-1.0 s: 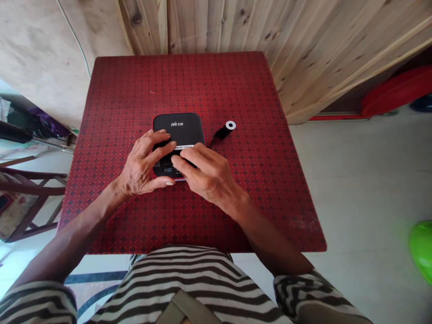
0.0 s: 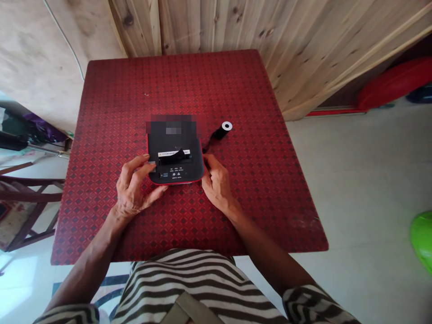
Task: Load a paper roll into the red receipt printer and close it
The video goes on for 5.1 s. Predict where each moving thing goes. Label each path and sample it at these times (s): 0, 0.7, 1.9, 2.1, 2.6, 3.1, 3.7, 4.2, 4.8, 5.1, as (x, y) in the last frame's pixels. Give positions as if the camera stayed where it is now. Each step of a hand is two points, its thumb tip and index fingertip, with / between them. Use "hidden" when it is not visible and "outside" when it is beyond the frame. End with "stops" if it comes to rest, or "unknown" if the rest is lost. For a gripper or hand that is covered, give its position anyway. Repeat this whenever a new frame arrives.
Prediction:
black paper roll with white core: hidden hidden hidden hidden (194, 193) (186, 218) stops
black paper roll with white core: (223, 130) (223, 130) (223, 130) (223, 130) (223, 130) (223, 130) (224, 129) (223, 141) (170, 145) (171, 146)
left hand: (167, 185)/(156, 164) (166, 184)/(155, 165) (167, 185)/(158, 165) (168, 185)/(159, 165) (171, 187)/(161, 161) (170, 184)/(164, 162) (167, 187)/(165, 165) (167, 186)/(164, 163) (167, 187)/(160, 163) (167, 187)/(160, 163)
right hand: (200, 162)/(193, 162) (202, 166)/(195, 164) (171, 144)/(169, 147) (172, 147)/(169, 145) (192, 201)/(188, 186) (186, 224)/(180, 212) (216, 137)/(224, 121) (213, 152)/(208, 121) (176, 143)/(169, 145) (173, 143)/(168, 147)

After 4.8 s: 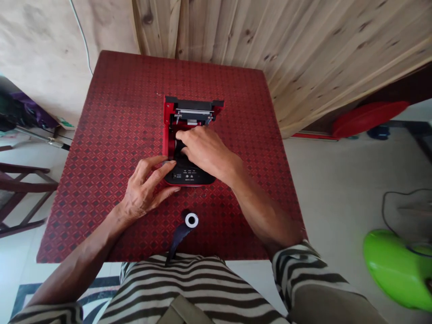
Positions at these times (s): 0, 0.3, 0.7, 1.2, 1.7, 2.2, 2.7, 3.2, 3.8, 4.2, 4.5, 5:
red and black receipt printer: (190, 141) (190, 141) (190, 141) (187, 144) (187, 151) (187, 152) (186, 151) (186, 151) (188, 146) (190, 141) stops
black paper roll with white core: (182, 146) (182, 147) (185, 150) (185, 150) (185, 150) (185, 150) (185, 150) (185, 150) (185, 150) (185, 150) (200, 144) (241, 129)
left hand: (176, 187)/(176, 162) (176, 187)/(176, 162) (172, 187)/(171, 158) (181, 112)/(177, 89) (182, 189)/(189, 151) (182, 191)/(185, 153) (174, 184)/(170, 164) stops
right hand: (187, 144)/(179, 146) (184, 143)/(177, 148) (184, 169)/(180, 166) (192, 166)/(181, 170) (193, 170)/(184, 170) (223, 163)/(217, 154) (209, 162)/(201, 163) (208, 163)/(201, 163) (207, 164)/(201, 163) (193, 148)/(187, 149) (180, 139)/(174, 145) (229, 139)/(232, 128)

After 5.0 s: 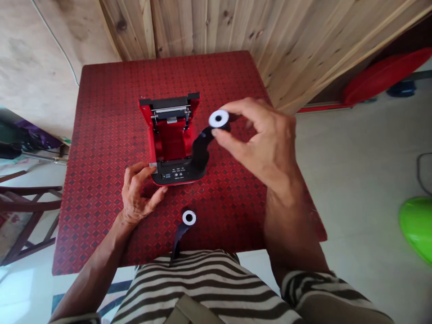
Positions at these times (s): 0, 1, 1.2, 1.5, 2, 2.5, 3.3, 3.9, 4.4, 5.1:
red and black receipt printer: (173, 141) (173, 141) (173, 141) (173, 141) (173, 141) (173, 141) (173, 143) (174, 151) stops
black paper roll with white core: (188, 218) (189, 217) (205, 213) (176, 150) (170, 150) stops
black paper roll with white core: (219, 121) (216, 132) stops
left hand: (166, 186)/(155, 167) (166, 187)/(155, 168) (166, 187)/(155, 168) (166, 188)/(154, 169) (166, 188)/(155, 168) (166, 188)/(155, 168) (164, 131)/(148, 89) (175, 193)/(172, 154) (178, 190)/(174, 153) (166, 186)/(155, 169)
right hand: (208, 133)/(209, 122) (187, 221)/(182, 209) (197, 214)/(186, 207) (183, 154)/(172, 149) (175, 145)/(173, 154) (172, 141)/(171, 150) (177, 163)/(172, 169) (185, 170)/(173, 172) (205, 162)/(200, 152) (203, 165)/(196, 166)

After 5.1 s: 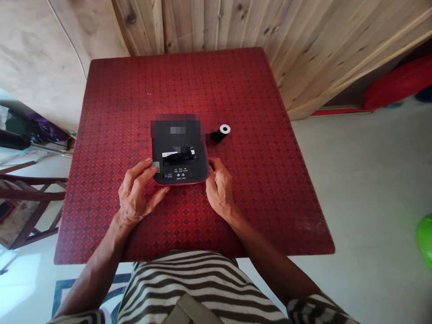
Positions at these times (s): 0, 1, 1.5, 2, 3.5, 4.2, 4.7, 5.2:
red and black receipt printer: (179, 150) (179, 148) (178, 140) stops
black paper roll with white core: (222, 132) (222, 132) (222, 132) (222, 132) (222, 132) (280, 176) (175, 149) (175, 150)
right hand: (207, 166)/(199, 167) (207, 165)/(199, 167) (186, 148)/(181, 152) (174, 146)/(170, 150) (217, 194)/(214, 182) (255, 187)/(230, 159) (181, 147)/(175, 148) (176, 148)/(170, 149)

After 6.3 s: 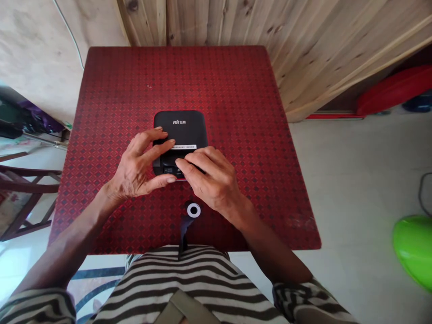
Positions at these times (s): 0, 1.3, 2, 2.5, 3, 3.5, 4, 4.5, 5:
red and black receipt printer: (180, 145) (180, 135) stops
black paper roll with white core: (192, 210) (192, 210) (192, 210) (192, 210) (192, 210) (192, 210) (192, 210) (192, 210) (197, 161)
black paper roll with white core: hidden hidden hidden (178, 145) (178, 144) (177, 143) (226, 139) stops
left hand: (175, 180)/(174, 143) (168, 181)/(159, 163) stops
right hand: (184, 167)/(173, 167) (206, 158)/(202, 164) (206, 161)/(203, 165) (211, 156)/(205, 156) (174, 139)/(169, 143) (179, 145)/(174, 142) (220, 142)/(224, 135) (200, 211)/(198, 197) (202, 174)/(193, 161)

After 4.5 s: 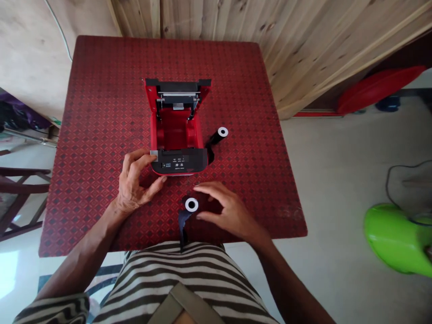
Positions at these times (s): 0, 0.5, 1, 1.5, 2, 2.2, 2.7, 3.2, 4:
red and black receipt printer: (178, 129) (178, 129) (178, 129) (178, 129) (178, 129) (177, 131) (178, 139) stops
black paper roll with white core: (191, 205) (196, 155) (174, 140) (175, 143) (174, 141) (174, 141) hidden hidden hidden
left hand: (165, 176)/(156, 156) (164, 177)/(155, 157) (165, 178)/(156, 157) (165, 178)/(156, 157) (154, 125)/(147, 87) (168, 94)/(166, 68) (174, 179)/(177, 141) (177, 183)/(179, 142) (163, 176)/(157, 155)
right hand: (198, 205)/(195, 192) (201, 168)/(192, 155) (181, 138)/(178, 143) (181, 135)/(177, 140) (174, 154)/(170, 156) (176, 157)/(176, 164) (180, 159)/(171, 161) (180, 159)/(170, 160) (188, 180)/(193, 168)

